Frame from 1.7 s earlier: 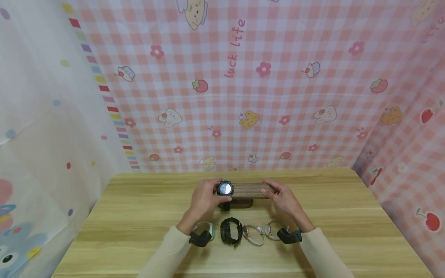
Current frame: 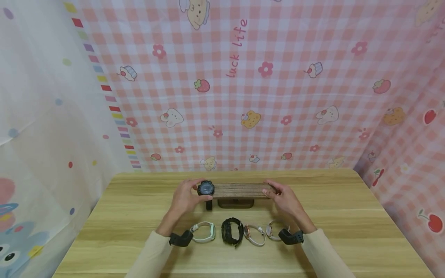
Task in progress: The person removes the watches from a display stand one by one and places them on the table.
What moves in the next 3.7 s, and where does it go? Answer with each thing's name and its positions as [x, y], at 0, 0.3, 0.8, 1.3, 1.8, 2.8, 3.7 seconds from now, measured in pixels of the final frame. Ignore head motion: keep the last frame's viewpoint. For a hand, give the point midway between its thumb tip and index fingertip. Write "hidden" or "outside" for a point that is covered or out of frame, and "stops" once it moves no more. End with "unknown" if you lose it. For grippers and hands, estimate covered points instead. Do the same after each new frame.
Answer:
black round-faced digital watch: [206, 188] [202, 188] [193, 189] [181, 194] [174, 211] [178, 223] [180, 227]
left hand: [209, 186] [205, 186] [197, 186] [185, 192] [179, 206] [184, 219] [187, 223]

